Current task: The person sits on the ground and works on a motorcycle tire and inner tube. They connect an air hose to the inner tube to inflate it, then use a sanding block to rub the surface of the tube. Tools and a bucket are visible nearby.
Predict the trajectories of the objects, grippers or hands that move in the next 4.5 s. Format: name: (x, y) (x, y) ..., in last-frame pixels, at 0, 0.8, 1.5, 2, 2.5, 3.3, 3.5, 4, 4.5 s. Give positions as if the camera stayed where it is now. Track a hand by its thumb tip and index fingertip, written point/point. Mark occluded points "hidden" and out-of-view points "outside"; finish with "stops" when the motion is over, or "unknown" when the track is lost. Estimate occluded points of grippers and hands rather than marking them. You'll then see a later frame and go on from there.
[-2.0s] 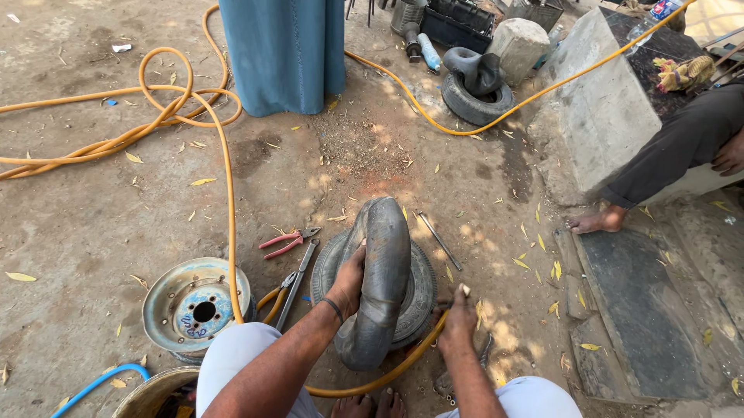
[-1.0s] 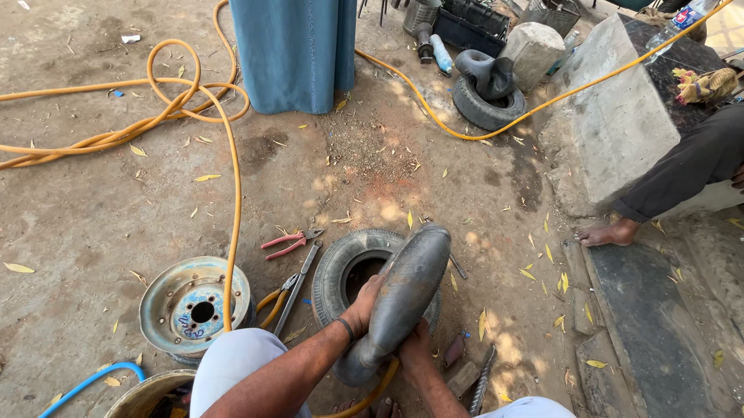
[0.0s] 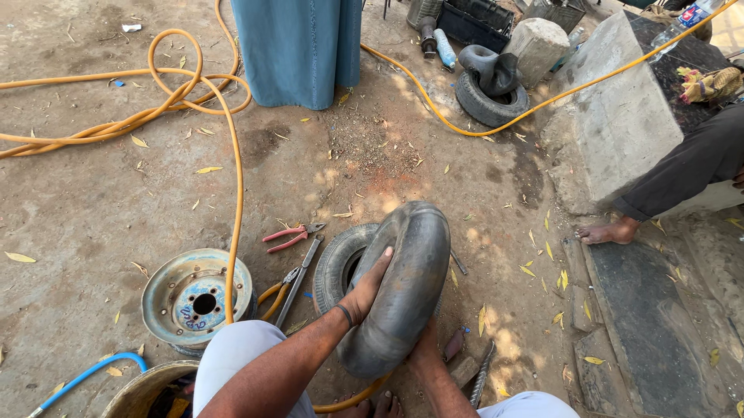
black rubber inner tube: (410, 284) (442, 272) (440, 272) (439, 271) (439, 270) (417, 265) (417, 268) (409, 271) (395, 255)
long orange air hose: (360, 397) (374, 381) (380, 365) (371, 375) (377, 371) (364, 384) stops
left hand: (391, 245)/(414, 260) (433, 323)/(418, 253) (426, 316)/(413, 247) (429, 319)/(410, 247) (430, 318)/(409, 245) (415, 292)/(389, 232) (405, 250)/(398, 236) (372, 236)/(401, 233) (360, 232)/(392, 232)
right hand: (415, 302)/(401, 296) (441, 292)/(432, 287) (436, 290)/(418, 283) (429, 294)/(413, 286) (430, 293)/(415, 285) (437, 288)/(455, 286) (437, 280)/(429, 273) (386, 340)/(434, 302) (390, 336)/(442, 286)

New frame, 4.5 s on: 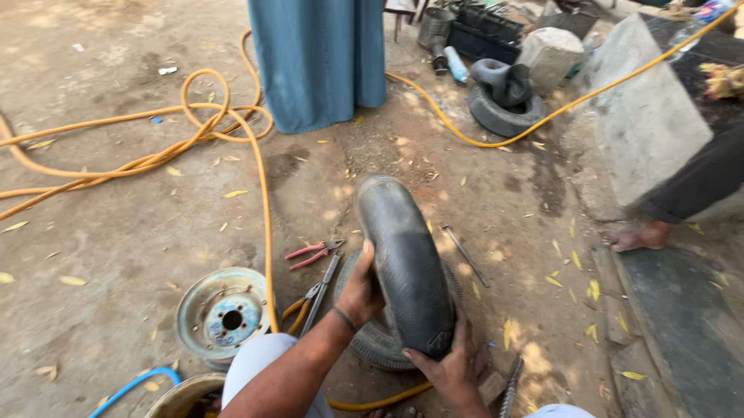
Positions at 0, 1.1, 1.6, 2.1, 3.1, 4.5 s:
black rubber inner tube: (409, 267) (410, 256) (416, 272) (411, 267) (416, 290) (396, 267)
left hand: (374, 246)/(406, 245) (382, 255)/(406, 246) (390, 263)/(411, 257) (414, 286)/(426, 286) (396, 257)/(426, 272) (370, 244)/(403, 249)
right hand: (407, 346)/(457, 297) (405, 344)/(457, 296) (414, 351)/(474, 296) (404, 338)/(438, 292) (447, 286)/(457, 271) (378, 293)/(431, 253)

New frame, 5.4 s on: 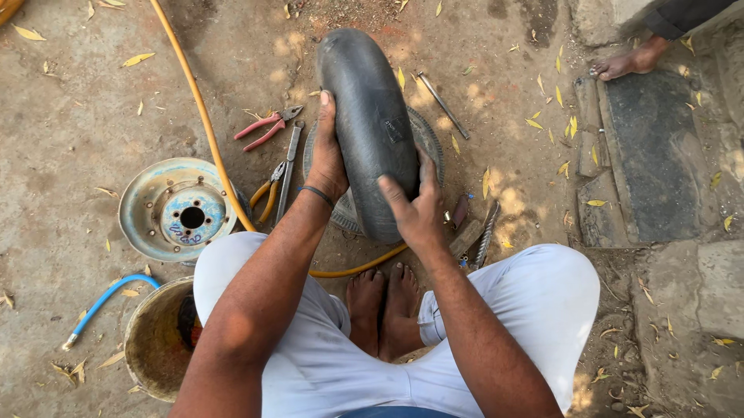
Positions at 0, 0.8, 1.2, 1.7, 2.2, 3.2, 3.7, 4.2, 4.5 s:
black rubber inner tube: (374, 134) (417, 189) (395, 156) (405, 176) (418, 155) (400, 160) (406, 160) (410, 162) (404, 163)
left hand: (323, 94)/(362, 97) (316, 197)/(387, 188) (342, 124)/(394, 126) (391, 126)/(376, 108) (406, 98)/(393, 80) (393, 117)/(378, 95) (401, 122)/(384, 101) stops
right hand: (388, 183)/(417, 150) (567, 268)/(545, 226) (383, 232)/(447, 157) (417, 229)/(455, 148) (518, 192)/(550, 151) (400, 234)/(427, 182) outside/(547, 401) (670, 369)/(589, 385) (512, 202)/(472, 189)

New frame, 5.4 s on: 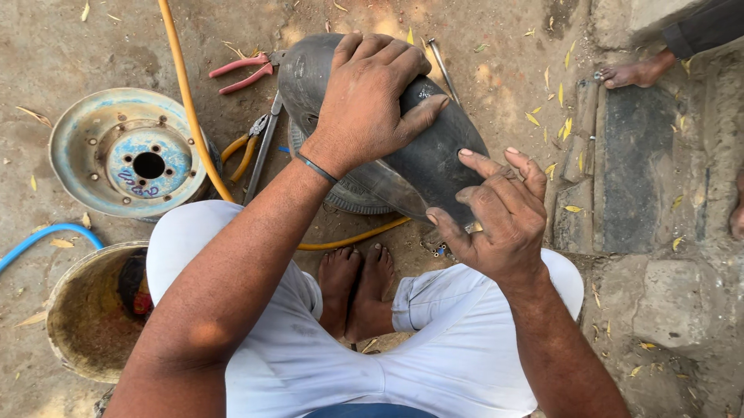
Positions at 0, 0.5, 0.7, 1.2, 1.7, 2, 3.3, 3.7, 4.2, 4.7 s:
black rubber inner tube: (413, 151) (414, 149) (413, 150) (416, 151) (413, 150) (413, 150) (410, 115) (393, 118) (377, 132) (383, 130)
right hand: (431, 206)/(460, 201) (427, 205)/(451, 206) (420, 207)/(449, 205) (424, 214)/(451, 210) (423, 206)/(451, 200) (455, 182)/(471, 170) (501, 137)/(486, 121) (497, 135)/(476, 115) (482, 146)/(465, 125) (484, 147)/(470, 125)

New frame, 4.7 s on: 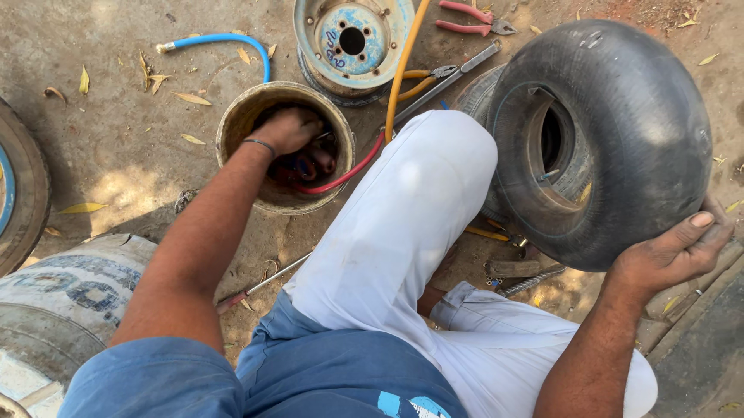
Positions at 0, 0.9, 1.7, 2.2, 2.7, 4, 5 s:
black rubber inner tube: (622, 145) (610, 204) (627, 173) (627, 202) (636, 193) (610, 182) (610, 182)
wooden sanding block: (515, 268) (515, 268) (515, 268) (515, 268) (515, 268) outside outside
left hand: (330, 127)/(330, 125) (344, 156)/(335, 147) (318, 141)/(314, 125) unknown
right hand: (703, 224)/(688, 197) (699, 229)/(697, 209) (705, 215)/(701, 198) (701, 230)/(702, 210) (550, 255)/(571, 270) outside outside

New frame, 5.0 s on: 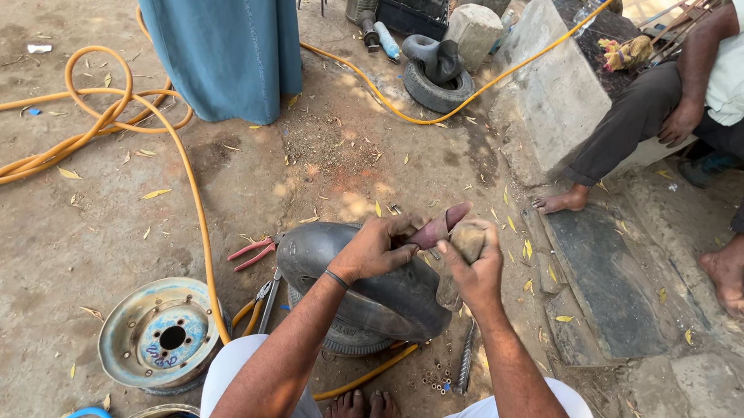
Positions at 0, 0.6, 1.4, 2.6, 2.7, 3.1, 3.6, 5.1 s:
wooden sanding block: (465, 246) (453, 256) (455, 263) (432, 219) (434, 215) (453, 213) (459, 217) (439, 220)
maroon sandpaper strip: (439, 226) (427, 234) (431, 244) (431, 197) (435, 189) (452, 193) (453, 201) (435, 211)
left hand: (414, 252)/(423, 228) (426, 267)/(417, 245) (414, 254)/(424, 241) (411, 223)/(415, 209) (412, 223)/(415, 210) (424, 241)/(432, 217) (430, 252)/(431, 215) (424, 245)/(415, 238)
right hand: (441, 241)/(466, 222) (433, 244)/(448, 222) (430, 256)/(446, 239) (466, 163)/(461, 166) (474, 163)/(463, 169) (506, 168)/(488, 165) (471, 177)/(482, 162) (464, 183)/(472, 178)

